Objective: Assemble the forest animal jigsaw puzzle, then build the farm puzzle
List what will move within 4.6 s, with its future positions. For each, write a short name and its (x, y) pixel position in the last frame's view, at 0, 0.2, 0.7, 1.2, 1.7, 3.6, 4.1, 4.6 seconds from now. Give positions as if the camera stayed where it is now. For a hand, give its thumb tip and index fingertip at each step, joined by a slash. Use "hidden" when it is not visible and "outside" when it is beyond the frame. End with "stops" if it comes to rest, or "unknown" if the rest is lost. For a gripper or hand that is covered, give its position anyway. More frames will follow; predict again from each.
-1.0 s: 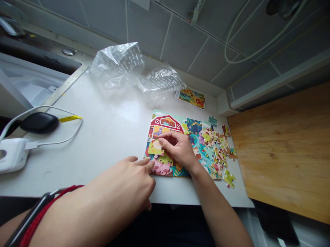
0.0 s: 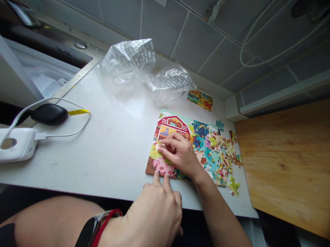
left hand: (182, 229)/(169, 195) (182, 222)/(170, 195) (182, 216)/(171, 196) (185, 207)/(177, 182) (184, 212)/(178, 180) (132, 194)/(112, 209) (186, 225)/(162, 245) (225, 186)/(221, 173)
right hand: (160, 148)/(157, 144) (159, 148)/(156, 143) (161, 148)/(158, 141) (165, 149)/(161, 134) (165, 149)/(161, 134) (220, 141)/(196, 154) (235, 205)/(228, 214) (234, 200)/(225, 210)

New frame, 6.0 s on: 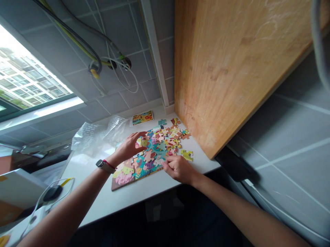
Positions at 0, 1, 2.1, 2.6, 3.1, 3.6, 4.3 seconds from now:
olive green puzzle piece: hidden (168, 133) (169, 132) (174, 128) (167, 133) (155, 146) (157, 150)
pink and brown puzzle piece: (149, 156) (149, 156) (149, 156) (149, 160) (150, 158) (151, 155) (159, 162)
left hand: (147, 147)/(147, 133) (141, 157)/(143, 155) (145, 164)/(143, 152) (152, 163)/(153, 153) (141, 167)/(141, 165) (150, 159)/(146, 151) (159, 156)/(160, 160)
right hand: (163, 164)/(173, 176) (166, 161)/(170, 137) (166, 162)/(170, 136) (172, 150)/(178, 130) (170, 152)/(170, 135) (161, 178)/(158, 150) (165, 159)/(158, 153)

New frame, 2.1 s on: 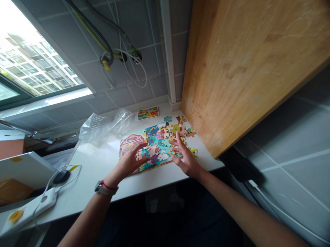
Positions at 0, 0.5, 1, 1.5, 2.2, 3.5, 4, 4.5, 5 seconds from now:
olive green puzzle piece: (176, 128) (181, 125) (174, 129) (162, 141) (163, 145) hidden hidden hidden hidden
pink and brown puzzle piece: (152, 150) (154, 154) (155, 152) (157, 150) (164, 157) hidden hidden hidden hidden
left hand: (150, 157)/(148, 146) (156, 157)/(158, 148) (146, 159)/(146, 158) (156, 152)/(151, 145) (165, 151)/(165, 155) (166, 161)/(162, 155) (176, 155)/(175, 147) (177, 153)/(180, 146) (183, 152)/(187, 146)
right hand: (171, 157)/(177, 132) (178, 146)/(184, 128) (176, 148)/(177, 131) (165, 172)/(164, 144) (171, 154)/(163, 148) (186, 138)/(188, 127) (183, 142)/(179, 140) (183, 142)/(180, 142) (186, 142)/(181, 141)

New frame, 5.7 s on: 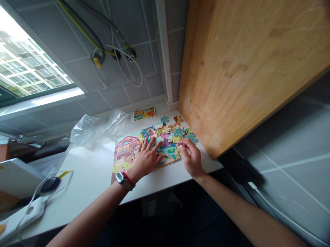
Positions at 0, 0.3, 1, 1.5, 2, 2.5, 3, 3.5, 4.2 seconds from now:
left hand: (164, 155)/(162, 142) (167, 140)/(169, 130) (155, 141)/(150, 130) (155, 150)/(156, 139) (164, 137)/(166, 131) (161, 135)/(165, 130) (164, 135)/(161, 129) (170, 133)/(169, 122) (177, 130)/(176, 129)
right hand: (181, 145)/(177, 145) (180, 145)/(176, 145) (179, 146)/(174, 146) (178, 146)/(173, 146) (177, 147)/(172, 147) (176, 147)/(171, 148) (175, 149)/(170, 149) (174, 151)/(168, 150) (166, 166)/(160, 166)

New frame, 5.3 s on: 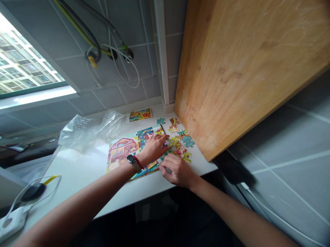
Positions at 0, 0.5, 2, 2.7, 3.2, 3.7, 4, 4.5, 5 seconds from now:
yellow-green puzzle piece with red tab: (186, 156) (186, 156) (186, 156) (187, 160) (159, 144) (152, 141) (151, 133) (156, 138) (155, 138)
left hand: (168, 147)/(170, 138) (156, 154)/(159, 144) (154, 158)/(154, 151) (182, 163)/(185, 156) (157, 148)/(157, 143) (147, 142)/(149, 137) (145, 137)/(146, 132) (149, 140)/(153, 137) (150, 142)/(155, 138)
right hand: (162, 165)/(160, 169) (172, 152)/(171, 145) (186, 150)/(184, 151) (186, 137)/(183, 132) (178, 142)/(174, 139) (166, 145)/(161, 141) (157, 132)/(153, 126) (161, 136)/(156, 134) (157, 139)/(152, 134)

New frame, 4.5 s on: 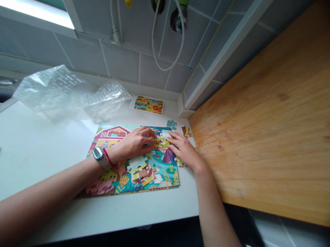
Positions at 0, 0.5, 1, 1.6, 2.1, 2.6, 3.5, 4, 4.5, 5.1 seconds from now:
left hand: (154, 145)/(160, 143) (155, 149)/(162, 146) (152, 148)/(158, 143) (152, 142)/(151, 142) (153, 148)/(154, 147) (152, 148)/(152, 147) (139, 121)/(145, 123) outside outside outside
right hand: (168, 145)/(163, 139) (163, 147)/(159, 137) (161, 148)/(158, 140) (161, 148)/(158, 140) (162, 149)/(160, 141) (163, 148)/(162, 141) (167, 139)/(166, 134) (159, 146)/(159, 135) (150, 156)/(145, 145) (145, 162)/(146, 156)

